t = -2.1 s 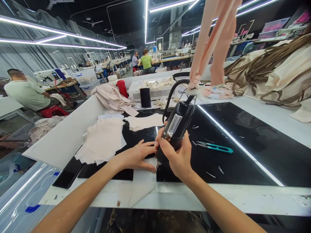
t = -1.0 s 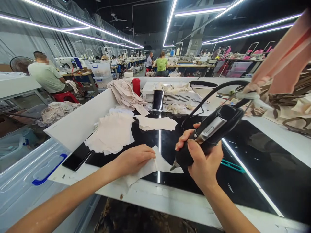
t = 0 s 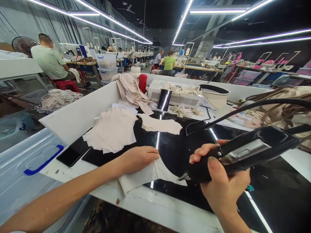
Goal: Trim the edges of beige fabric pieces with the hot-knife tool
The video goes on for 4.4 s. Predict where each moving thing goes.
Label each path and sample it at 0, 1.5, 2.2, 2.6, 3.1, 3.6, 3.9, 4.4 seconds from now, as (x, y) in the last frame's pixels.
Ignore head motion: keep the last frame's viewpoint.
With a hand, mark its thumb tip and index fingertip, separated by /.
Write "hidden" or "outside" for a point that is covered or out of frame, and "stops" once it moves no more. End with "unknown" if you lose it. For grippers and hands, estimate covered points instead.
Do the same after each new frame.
black hot-knife tool: (242, 154) (191, 123) (206, 129) (205, 132) (203, 133) (211, 139) (232, 143) (246, 154)
beige fabric piece: (151, 172) hidden (148, 173) (150, 175) (149, 173) (149, 173) (149, 173) (145, 166)
right hand: (205, 153)/(218, 143) (174, 126)/(185, 121) (183, 130)/(195, 124) (184, 132)/(197, 126) (181, 135)/(193, 128) (185, 139)/(197, 133) (199, 140)/(212, 134) (204, 151)/(222, 144)

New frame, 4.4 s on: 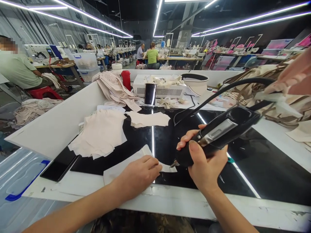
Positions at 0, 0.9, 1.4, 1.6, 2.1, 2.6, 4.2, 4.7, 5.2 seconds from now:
black hot-knife tool: (218, 135) (193, 130) (197, 126) (208, 119) (250, 126) stops
beige fabric piece: (138, 163) (138, 164) (139, 163) (142, 168) (148, 142) (149, 120) stops
left hand: (157, 170)/(161, 170) (156, 170)/(161, 169) (157, 171)/(160, 167) (158, 164)/(155, 164) (149, 121)/(151, 121) (141, 113)/(138, 111) (110, 121)/(106, 118) (105, 130)/(102, 127) (116, 123)/(112, 121)
right hand: (186, 139)/(201, 129) (175, 131)/(187, 124) (176, 129)/(187, 122) (192, 131)/(208, 119) (147, 155)/(143, 151) (158, 112)/(160, 114) (161, 175)/(154, 171) (162, 178)/(158, 172) (163, 174)/(156, 172)

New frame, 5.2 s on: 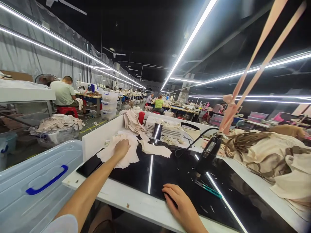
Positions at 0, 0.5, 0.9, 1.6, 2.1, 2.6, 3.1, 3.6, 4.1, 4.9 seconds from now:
black hot-knife tool: (210, 153) (210, 153) (210, 153) (210, 153) (210, 153) (210, 153) (210, 153) (210, 153) (210, 153) (203, 152)
beige fabric piece: (120, 151) (124, 151) (151, 184) (160, 185) (157, 182) (154, 174) (152, 176) (153, 174) stops
left hand: (132, 146)/(129, 143) (143, 142)/(139, 145) (156, 175)/(149, 171) (170, 176)/(159, 181) (165, 168)/(155, 177) (153, 168)/(159, 172) (156, 189)/(159, 182) (159, 189)/(162, 181) (164, 188)/(167, 183) (171, 189)/(168, 192)
right hand: (167, 194)/(161, 192) (167, 194)/(160, 192) (178, 184)/(166, 180) (170, 180)/(168, 183) (162, 185)/(166, 194) (161, 167)/(154, 164) (175, 171)/(162, 160) (175, 173)/(164, 169) (202, 160)/(228, 148) (192, 157)/(199, 153)

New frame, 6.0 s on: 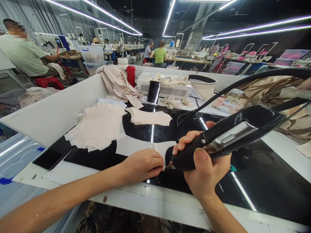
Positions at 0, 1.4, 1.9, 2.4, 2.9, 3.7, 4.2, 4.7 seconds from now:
black hot-knife tool: (228, 137) (226, 139) (221, 140) (220, 136) (223, 137) (224, 138) (222, 141) (253, 131)
beige fabric piece: (146, 150) (145, 150) (145, 151) (145, 150) (145, 149) (145, 149) (145, 150) (145, 158)
left hand: (162, 168)/(163, 172) (160, 168)/(165, 170) (161, 171)/(162, 172) (162, 171)/(162, 172) (161, 171)/(161, 173) (161, 171)/(162, 173) (157, 168)/(164, 169) (152, 174)/(160, 181)
right hand: (192, 145)/(208, 124) (190, 146)/(205, 128) (191, 145)/(205, 127) (193, 142)/(205, 126) (191, 143)/(205, 126) (190, 144)/(204, 127) (187, 148)/(203, 130) (212, 133)/(226, 122)

